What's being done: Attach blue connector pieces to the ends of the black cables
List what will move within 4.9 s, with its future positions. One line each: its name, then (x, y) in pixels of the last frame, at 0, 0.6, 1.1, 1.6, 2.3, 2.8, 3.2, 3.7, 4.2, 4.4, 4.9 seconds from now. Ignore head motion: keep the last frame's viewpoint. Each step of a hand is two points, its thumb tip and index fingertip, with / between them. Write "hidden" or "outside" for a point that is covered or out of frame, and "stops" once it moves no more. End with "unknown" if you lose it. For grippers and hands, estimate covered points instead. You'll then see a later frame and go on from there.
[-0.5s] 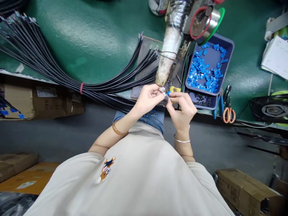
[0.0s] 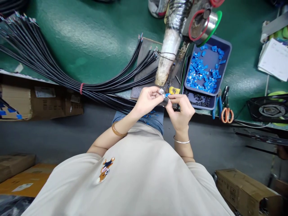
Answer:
blue connector piece: (167, 95) (167, 94) (167, 94) (170, 102) (167, 105) (165, 104) (166, 103) hidden hidden hidden hidden
left hand: (165, 98)/(164, 97) (164, 97)/(163, 97) (164, 97)/(163, 99) (167, 105)/(164, 103) (163, 112)/(159, 112) (163, 105)/(157, 109) (163, 104)/(157, 109) (164, 107)/(157, 111) stops
right hand: (170, 101)/(169, 105) (169, 99)/(168, 103) (169, 99)/(168, 101) (175, 103)/(175, 105) (172, 103)/(173, 104) (168, 103)/(169, 105) (170, 104)/(169, 103) (164, 105)/(163, 104) stops

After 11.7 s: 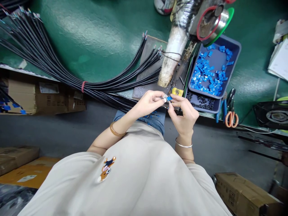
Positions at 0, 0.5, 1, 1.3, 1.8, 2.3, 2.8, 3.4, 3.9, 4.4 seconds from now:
blue connector piece: (169, 98) (170, 109) stops
black cable: hidden hidden (151, 79) (147, 101) (152, 115) (155, 109) (159, 109) (151, 104) (152, 106) (151, 107)
thin silver wire: hidden (188, 96) (218, 97) (206, 75) (208, 70) (207, 67) (205, 69) (189, 87) (183, 80) (182, 80)
left hand: (168, 101)/(166, 105) (157, 117)/(158, 117) (147, 84)/(147, 85) (140, 109)/(139, 109) (158, 123)/(158, 120) (165, 114)/(163, 114) (165, 109)/(165, 110) (164, 105)/(161, 104) (167, 110)/(164, 110) (166, 114)/(162, 113)
right hand: (171, 105)/(170, 108) (201, 105)/(202, 109) (237, 147)/(220, 139) (206, 101)/(204, 104) (201, 100)/(201, 100) (202, 99)/(202, 100) (194, 97)/(193, 97) (194, 104)/(195, 103) (168, 107)/(167, 106) (168, 110)/(167, 109)

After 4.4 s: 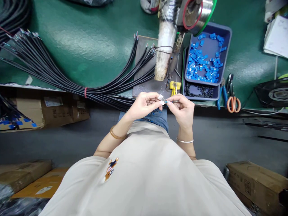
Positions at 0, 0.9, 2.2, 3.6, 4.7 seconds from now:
black cable: (152, 102) (150, 98) (154, 102) (141, 97) (132, 99)
left hand: (166, 106)/(163, 106) (162, 99)/(160, 102) (163, 106)/(162, 103) (153, 95)/(153, 89) (166, 95)/(163, 98)
right hand: (168, 102)/(167, 102) (172, 98)/(170, 96) (164, 99)/(168, 105) (202, 67)/(203, 67) (174, 98)/(173, 98)

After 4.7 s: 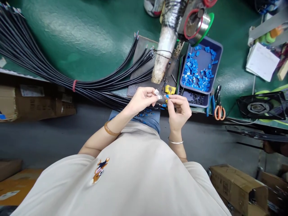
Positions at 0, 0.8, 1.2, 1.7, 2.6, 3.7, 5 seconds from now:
blue connector piece: (167, 97) (162, 97) (163, 93) (164, 91) (163, 92) (163, 95) (162, 101)
left hand: (161, 99)/(158, 100) (162, 97)/(157, 98) (162, 95)/(158, 98) (164, 93)/(159, 95) (161, 94)/(160, 94) (161, 98)/(159, 98) (158, 104)/(155, 103)
right hand: (169, 102)/(168, 102) (164, 102)/(162, 102) (164, 100)/(164, 102) (165, 97)/(163, 100) (164, 97)/(163, 99) (165, 98)/(164, 99) (167, 99)/(167, 102)

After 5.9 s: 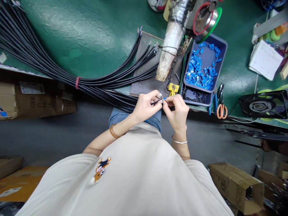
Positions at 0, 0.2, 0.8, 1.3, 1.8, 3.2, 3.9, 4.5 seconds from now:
blue connector piece: (165, 100) (167, 99) (165, 100) (166, 100) (166, 99) (168, 91) stops
left hand: (160, 102)/(160, 103) (162, 103)/(160, 101) (165, 101)/(161, 102) (164, 101)/(161, 102) (164, 100)/(160, 101) (165, 91)/(162, 94) (164, 94)/(162, 96) (165, 95)/(163, 97)
right hand: (165, 102)/(165, 104) (172, 98)/(172, 99) (167, 99)/(169, 101) (168, 99)/(169, 100) (173, 99)/(171, 99) (170, 96)/(168, 98) (168, 98)/(168, 98) (169, 95)/(168, 96)

